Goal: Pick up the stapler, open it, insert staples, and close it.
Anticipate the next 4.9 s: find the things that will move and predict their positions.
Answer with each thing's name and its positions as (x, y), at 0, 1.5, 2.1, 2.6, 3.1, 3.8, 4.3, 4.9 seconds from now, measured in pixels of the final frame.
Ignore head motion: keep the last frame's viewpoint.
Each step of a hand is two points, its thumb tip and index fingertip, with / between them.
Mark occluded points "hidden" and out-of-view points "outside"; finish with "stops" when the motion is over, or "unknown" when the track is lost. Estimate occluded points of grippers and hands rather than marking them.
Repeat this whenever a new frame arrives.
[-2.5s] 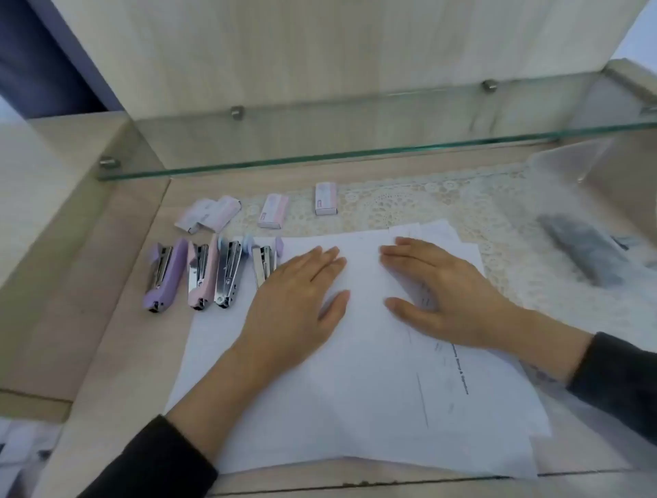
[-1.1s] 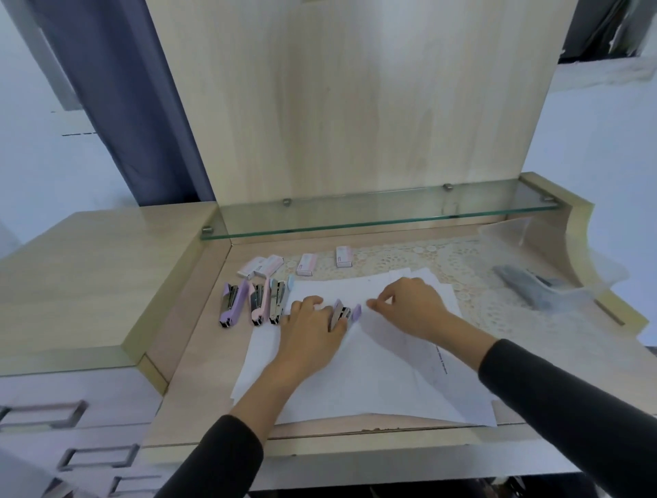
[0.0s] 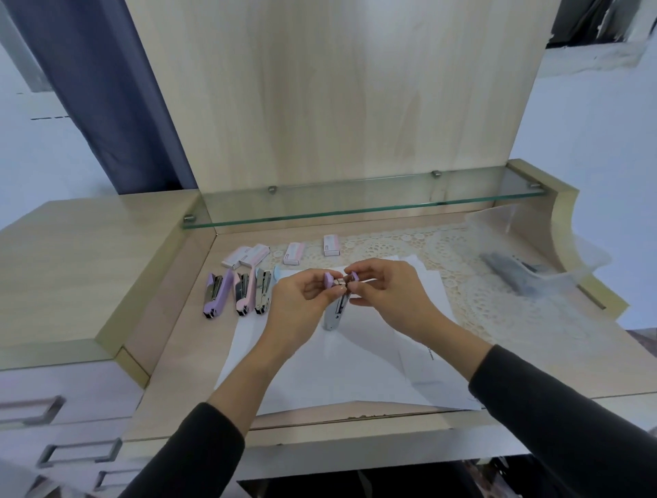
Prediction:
white and lilac stapler: (337, 301) (344, 303) (340, 316) (344, 317) (359, 315) (364, 315) (350, 312) (354, 311)
left hand: (341, 287)/(344, 275) (333, 282)/(339, 274) (294, 322)/(301, 307) (327, 318)/(331, 306) (364, 312)/(382, 308) (351, 314)/(369, 309) (367, 309)/(371, 298) (347, 306)/(347, 299)
right hand: (349, 284)/(343, 272) (369, 284)/(369, 278) (388, 317)/(384, 307) stops

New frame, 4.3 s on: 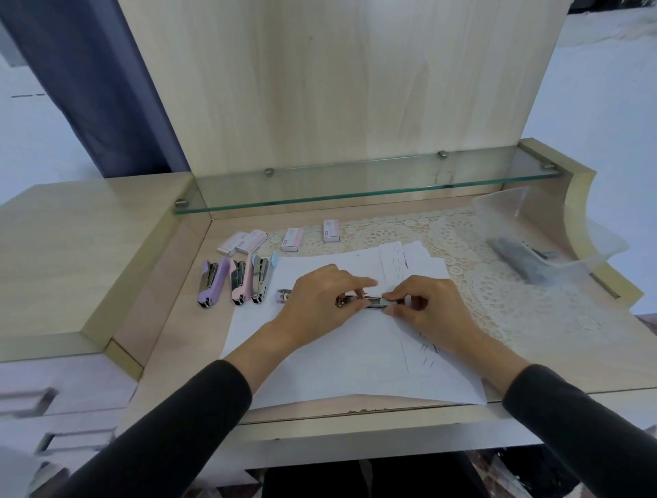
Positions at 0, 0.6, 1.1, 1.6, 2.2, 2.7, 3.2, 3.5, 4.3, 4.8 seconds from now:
short piece of staples: hidden hidden hidden hidden hidden hidden hidden hidden (476, 224) (544, 227)
left hand: (369, 298)/(372, 287) (347, 295)/(347, 288) (337, 300)/(340, 294) (330, 307)/(336, 296) (330, 294)/(339, 289) (323, 297)/(340, 293) (320, 297)/(339, 292) (324, 296)/(340, 291) (326, 301)/(337, 292) (329, 302)/(340, 291)
right hand: (385, 308)/(384, 297) (386, 307)/(386, 297) (390, 297)/(386, 298) (362, 300)/(382, 300) (385, 301)/(376, 292) (379, 297)/(375, 294) (367, 309)/(365, 307) (369, 304)/(369, 306) (477, 224)/(473, 222) (545, 229)/(542, 226)

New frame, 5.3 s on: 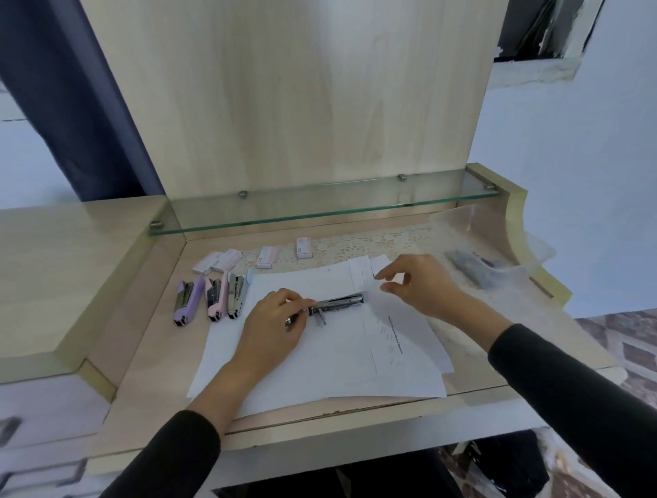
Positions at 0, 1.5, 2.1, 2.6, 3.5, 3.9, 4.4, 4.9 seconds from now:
white and lilac stapler: (320, 307) (305, 315) stops
small pink staple box: (304, 247) (302, 247) (297, 264) stops
left hand: (305, 311)/(313, 304) (298, 251)/(293, 244) (288, 271)/(291, 253) stops
right hand: (381, 280)/(375, 274) (336, 274)/(335, 279) (312, 264)/(307, 250) (310, 269)/(307, 256) (312, 262)/(311, 264) (306, 263)/(312, 264) (309, 264)/(311, 261) (313, 265)/(304, 259)

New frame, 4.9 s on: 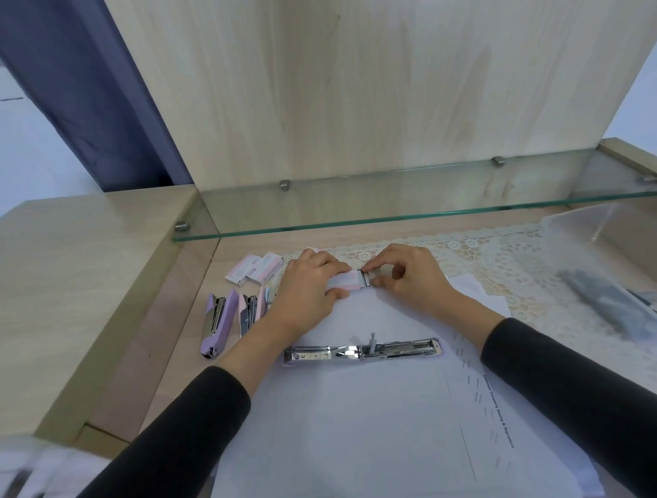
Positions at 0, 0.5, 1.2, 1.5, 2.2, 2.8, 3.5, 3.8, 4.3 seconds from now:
white and lilac stapler: (362, 351) (362, 351) (362, 351) (362, 351) (362, 351) (362, 351) (365, 345) (368, 349) (370, 372)
strip of staples: hidden (371, 275) (381, 263) (384, 263) hidden hidden (419, 317) (426, 337) (403, 376)
left hand: (345, 286)/(346, 263) (346, 285)/(347, 262) (347, 282)/(347, 259) (345, 282)/(347, 260) (349, 279)/(348, 259) (348, 276)/(346, 258) (369, 357)/(363, 318) (358, 366)/(362, 348) (357, 389)/(357, 370)
right hand: (373, 280)/(361, 273) (377, 280)/(374, 273) (387, 263)/(391, 260) (392, 263)/(380, 265) (370, 279)/(362, 276) (373, 269)/(363, 263) (424, 323)/(408, 317) (430, 341)/(414, 331) (416, 379)/(400, 371)

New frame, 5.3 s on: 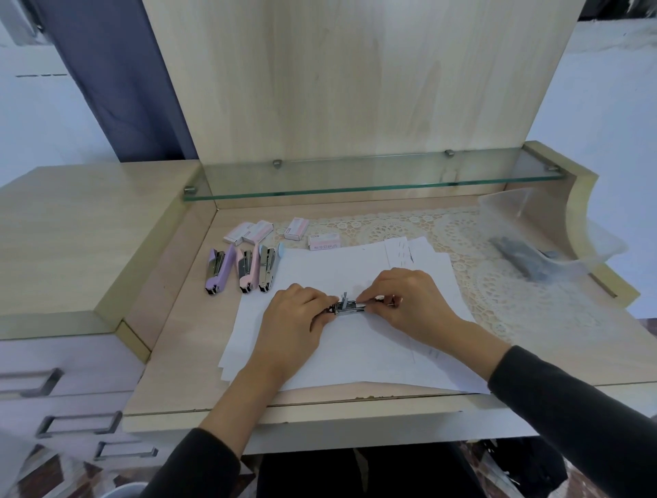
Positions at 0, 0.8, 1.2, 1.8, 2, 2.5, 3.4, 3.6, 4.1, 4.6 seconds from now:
white and lilac stapler: (343, 307) (343, 306) (342, 307) (349, 304) (352, 305) (332, 305) (357, 295) (360, 298) (363, 299) (365, 292)
left hand: (331, 307)/(334, 301) (331, 308)/(334, 301) (342, 292)/(334, 289) (367, 299)/(367, 288) (369, 299)/(371, 293) (296, 307)/(296, 289) (363, 304)/(363, 273) (367, 308)/(359, 264) (356, 303)/(360, 285) (375, 301)/(367, 276)
right hand: (367, 307)/(359, 304) (388, 307)/(380, 300) (379, 307)/(376, 298) (378, 308)/(376, 299) (378, 309)/(376, 297) (379, 306)/(376, 297) (373, 312)/(376, 294) (382, 318)/(383, 288) stops

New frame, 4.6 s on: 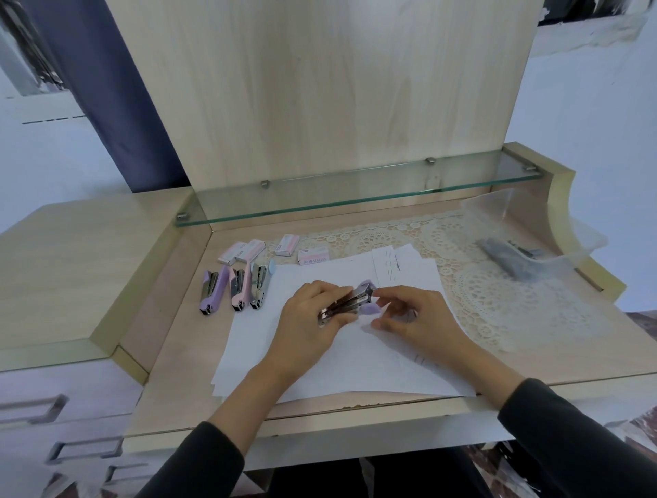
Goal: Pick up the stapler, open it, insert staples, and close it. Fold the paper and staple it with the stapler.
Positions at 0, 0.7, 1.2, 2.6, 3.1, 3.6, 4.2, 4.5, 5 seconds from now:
white and lilac stapler: (348, 303) (407, 303) (462, 302) hidden hidden (465, 297) stops
white sheet of paper: (336, 328) (336, 328) (336, 328) (342, 319) (371, 314) (359, 319) (358, 322) (352, 323) (351, 323)
pink stapler: (240, 286) (240, 286) (240, 286) (240, 286) (225, 289) stops
light blue stapler: (261, 285) (261, 285) (261, 285) (261, 285) (249, 275) (249, 283) stops
left hand: (358, 311)/(351, 287) (410, 299)/(393, 265) (371, 279)/(368, 272) (323, 307)/(311, 276) (287, 296)/(272, 277) (322, 302)/(318, 283) (372, 293)/(372, 265) (383, 287)/(377, 267) (397, 298)/(385, 263)
right hand: (370, 324)/(368, 298) (407, 306)/(403, 300) (446, 285)/(456, 295) (402, 302)/(429, 297) (441, 284)/(455, 288) (382, 289)/(390, 250) (395, 294)/(377, 277) (409, 315)/(394, 289) (417, 321)/(397, 294)

